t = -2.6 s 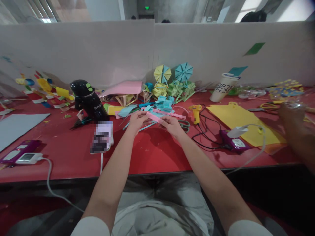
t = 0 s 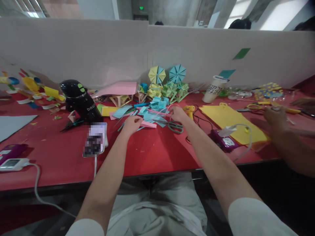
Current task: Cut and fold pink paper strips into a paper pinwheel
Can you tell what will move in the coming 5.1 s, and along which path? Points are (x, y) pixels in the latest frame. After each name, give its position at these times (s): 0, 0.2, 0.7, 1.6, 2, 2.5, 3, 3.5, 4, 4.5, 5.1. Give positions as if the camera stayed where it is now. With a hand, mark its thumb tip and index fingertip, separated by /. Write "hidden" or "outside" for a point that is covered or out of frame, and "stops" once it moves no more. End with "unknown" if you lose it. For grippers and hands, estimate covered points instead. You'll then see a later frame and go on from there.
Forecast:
long wide pink paper strip: (159, 113) (155, 107) (154, 105) (131, 110) (137, 110) (140, 108) (148, 113) (153, 128) (152, 132) (151, 133) (156, 127)
thin pink paper strip: (170, 107) (166, 107) (167, 115) (160, 117) (158, 118) (158, 118) hidden hidden hidden hidden hidden
left hand: (143, 121)/(144, 121) (144, 120)/(144, 121) (146, 114)/(147, 116) (128, 105)/(127, 109) (134, 107)/(135, 109) (133, 108)/(135, 109) (144, 113)/(144, 114) (153, 118)/(154, 118) (158, 126)/(155, 127) (155, 123)/(154, 125) (159, 125)/(158, 126)
right hand: (171, 115)/(168, 112) (171, 108)/(171, 104) (166, 112)/(167, 111) unknown

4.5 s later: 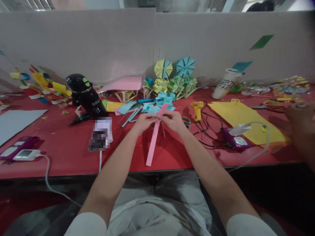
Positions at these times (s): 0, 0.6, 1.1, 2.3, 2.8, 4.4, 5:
long wide pink paper strip: (156, 129) (161, 123) (167, 99) (156, 122) (158, 123) (173, 128) (173, 120)
left hand: (160, 119)/(159, 121) (164, 120)/(163, 122) (123, 100)/(140, 99) (154, 112)/(153, 112) (155, 114)/(154, 114) (161, 116)/(161, 115) (155, 112)/(154, 111)
right hand: (158, 117)/(158, 117) (166, 106)/(170, 114) (175, 108)/(176, 104) (155, 121)/(157, 120) (155, 119)/(156, 120) (161, 119)/(162, 122) (163, 113)/(162, 114)

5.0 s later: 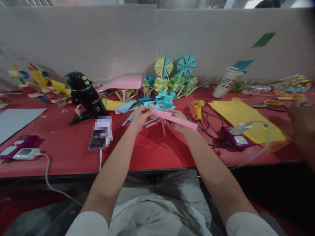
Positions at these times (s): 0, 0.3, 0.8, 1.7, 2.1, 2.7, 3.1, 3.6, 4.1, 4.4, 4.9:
long wide pink paper strip: (173, 119) (171, 109) (172, 108) (173, 107) (173, 106) (175, 102) (172, 102) (166, 102) stops
left hand: (155, 111)/(154, 109) (155, 110)/(151, 108) (156, 113)/(152, 111) (157, 111)/(153, 111) (159, 113)/(153, 113) (160, 119)/(158, 115) (164, 120)/(161, 119) (164, 123)/(158, 122) (164, 122)/(160, 121) stops
right hand: (163, 111)/(163, 112) (163, 114)/(166, 111) (164, 108)/(166, 109) (165, 108)/(166, 109) (167, 107)/(168, 109) (167, 106)/(166, 106) (167, 107)/(165, 106) (168, 107)/(167, 104) (168, 107)/(167, 103) (169, 107)/(166, 102) (165, 113)/(164, 102)

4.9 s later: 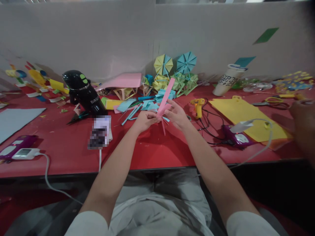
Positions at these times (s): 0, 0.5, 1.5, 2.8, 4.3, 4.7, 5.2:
long wide pink paper strip: (166, 98) (172, 99) (174, 104) (168, 103) (174, 101) stops
left hand: (163, 119)/(161, 120) (162, 120)/(161, 120) (162, 114)/(160, 116) (162, 119)/(159, 120) (160, 114)/(157, 112) stops
right hand: (165, 111)/(163, 100) (164, 107)/(164, 106) (165, 106)/(167, 107) (163, 106)/(163, 113) (167, 104)/(168, 108) stops

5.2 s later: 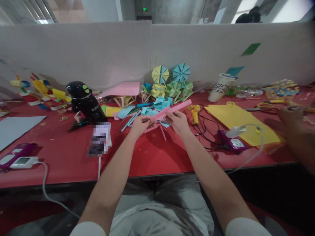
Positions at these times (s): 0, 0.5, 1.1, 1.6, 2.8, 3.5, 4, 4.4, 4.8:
long wide pink paper strip: (172, 110) (173, 109) (169, 107) (170, 111) (171, 111) (171, 111) (171, 111) (171, 111) (160, 120)
left hand: (157, 120)/(155, 121) (157, 119)/(156, 120) (154, 119)/(150, 116) (156, 119)/(152, 119) (154, 118)/(152, 122) (158, 119)/(151, 125) (156, 119)/(152, 124) (157, 122)/(154, 126) (158, 125)/(154, 128)
right hand: (166, 111)/(168, 115) (165, 112)/(166, 114) (161, 116)/(161, 114) (164, 113)/(164, 115) (165, 111)/(166, 116) (165, 111)/(165, 115) (166, 111)/(166, 115) (165, 112)/(166, 116) (157, 121)/(158, 122)

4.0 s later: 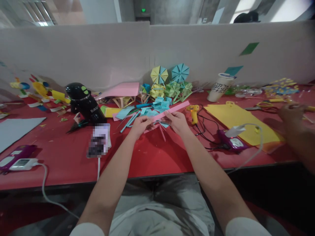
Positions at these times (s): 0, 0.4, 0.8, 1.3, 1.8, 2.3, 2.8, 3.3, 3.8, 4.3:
long wide pink paper strip: (170, 111) (170, 111) (159, 120) (153, 125) (154, 123) (152, 118) stops
left hand: (155, 119)/(151, 124) (156, 122)/(153, 126) (157, 126)/(154, 129) (153, 121)/(150, 126) (151, 119)/(150, 118) (147, 117)/(148, 116) (148, 115)/(147, 116) (148, 116)/(146, 117) stops
right hand: (165, 111)/(165, 115) (164, 112)/(165, 117) (156, 122)/(157, 122) (156, 123)/(151, 119) (158, 128)/(147, 117) (155, 121)/(152, 119) (156, 120)/(155, 118) (158, 119)/(158, 118) (158, 119)/(158, 121) (160, 117)/(158, 118)

